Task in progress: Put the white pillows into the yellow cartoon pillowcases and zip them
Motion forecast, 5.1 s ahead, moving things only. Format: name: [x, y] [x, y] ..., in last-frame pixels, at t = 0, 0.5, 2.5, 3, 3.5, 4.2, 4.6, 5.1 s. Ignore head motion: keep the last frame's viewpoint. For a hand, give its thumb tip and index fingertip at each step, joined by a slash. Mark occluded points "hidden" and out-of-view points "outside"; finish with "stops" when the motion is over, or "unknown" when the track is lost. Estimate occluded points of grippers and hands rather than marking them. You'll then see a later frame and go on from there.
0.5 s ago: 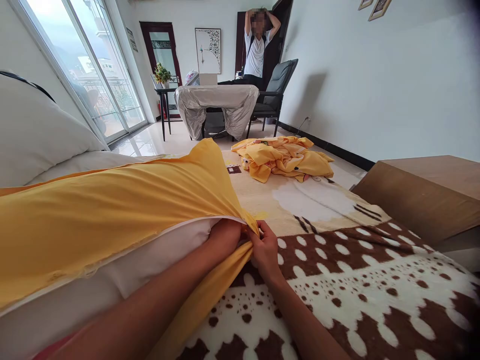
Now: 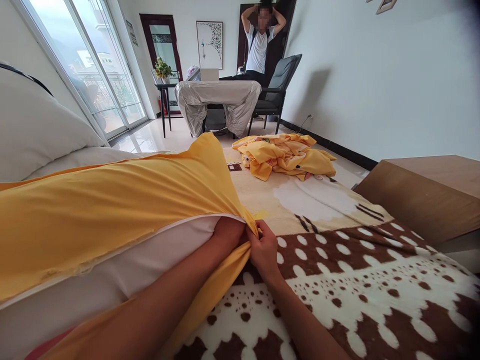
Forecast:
white pillow in yellow cartoon pillowcase: [131, 225] [130, 227] hidden [207, 219] [203, 244] [204, 245] [205, 244] [199, 241]

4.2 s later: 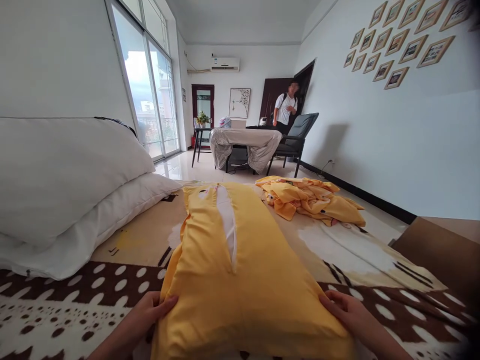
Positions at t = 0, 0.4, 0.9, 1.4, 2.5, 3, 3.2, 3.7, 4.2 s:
white pillow in yellow cartoon pillowcase: [240, 270] [240, 270] [237, 264] [235, 261] [246, 256] [281, 271] [248, 293] [249, 286] [243, 256]
left hand: [181, 287]/[182, 304] [193, 259]/[195, 270] [224, 233]/[219, 217] [231, 226]/[223, 211] [231, 193]/[228, 198] [250, 193]/[242, 203] [207, 223]/[209, 216] [175, 227]/[172, 234] [179, 225]/[170, 235]
right hand: [316, 290]/[314, 304] [297, 271]/[298, 285] [250, 239]/[245, 222] [242, 259]/[235, 240] [230, 274]/[238, 279] [354, 260]/[380, 278] [371, 317]/[394, 337] [361, 293]/[382, 309] [326, 238]/[326, 241]

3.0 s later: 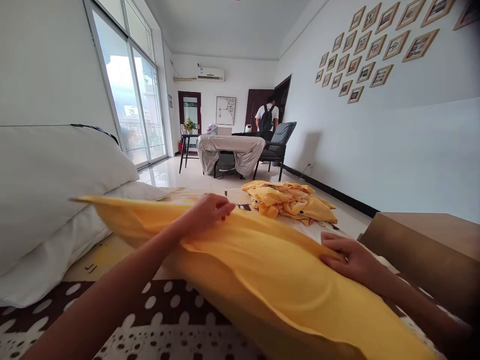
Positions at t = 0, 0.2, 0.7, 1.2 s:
white pillow in yellow cartoon pillowcase: [259, 272] [231, 298] [231, 290] [227, 261]
left hand: [231, 201]/[224, 211] [192, 232]/[194, 225] [158, 237]/[156, 245] [163, 235]/[154, 246]
right hand: [319, 256]/[340, 270] [335, 306]/[354, 321] [326, 286]/[343, 298] [300, 238]/[301, 241]

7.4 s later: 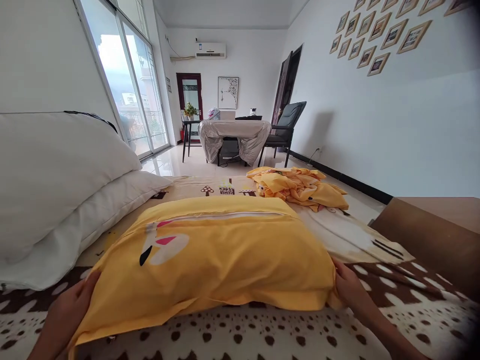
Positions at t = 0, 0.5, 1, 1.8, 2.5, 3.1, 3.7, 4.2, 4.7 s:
white pillow in yellow cartoon pillowcase: [217, 255] [215, 271] [220, 257] [216, 250] [198, 258] [194, 257] [199, 255] [203, 258] [232, 247]
right hand: [329, 263]/[322, 267] [336, 276]/[340, 287] [288, 240]/[278, 226] [254, 217]/[254, 220] [207, 235]/[205, 232] [149, 251]/[145, 247] [153, 256]/[150, 253] [258, 226]/[258, 228] [292, 222]/[287, 225]

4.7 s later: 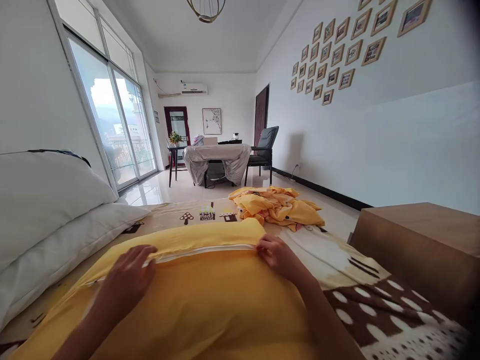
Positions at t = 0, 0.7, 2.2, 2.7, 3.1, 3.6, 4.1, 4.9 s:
white pillow in yellow cartoon pillowcase: [191, 290] [179, 284] [184, 292] [185, 295] [186, 294] [185, 292] [187, 293] [190, 291]
left hand: [169, 260]/[174, 252] [254, 260]/[254, 265] unknown
right hand: [259, 249]/[255, 253] [257, 248]/[265, 257] [262, 244]/[264, 251] [261, 248]/[264, 254] [257, 245]/[254, 249] [258, 244]/[255, 248] [258, 247]/[256, 252] [259, 244]/[257, 247]

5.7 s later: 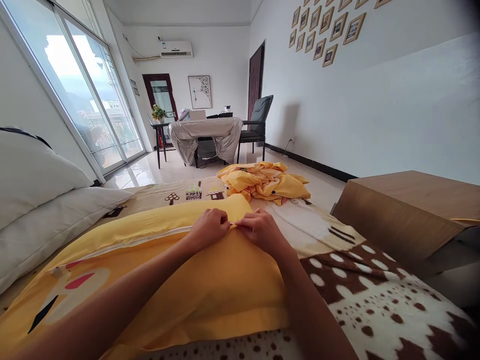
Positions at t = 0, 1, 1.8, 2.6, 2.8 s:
left hand: [226, 222]/[226, 230] [229, 240]/[228, 247] [231, 226]/[231, 232] [192, 224]/[186, 233] [181, 228]/[174, 236]

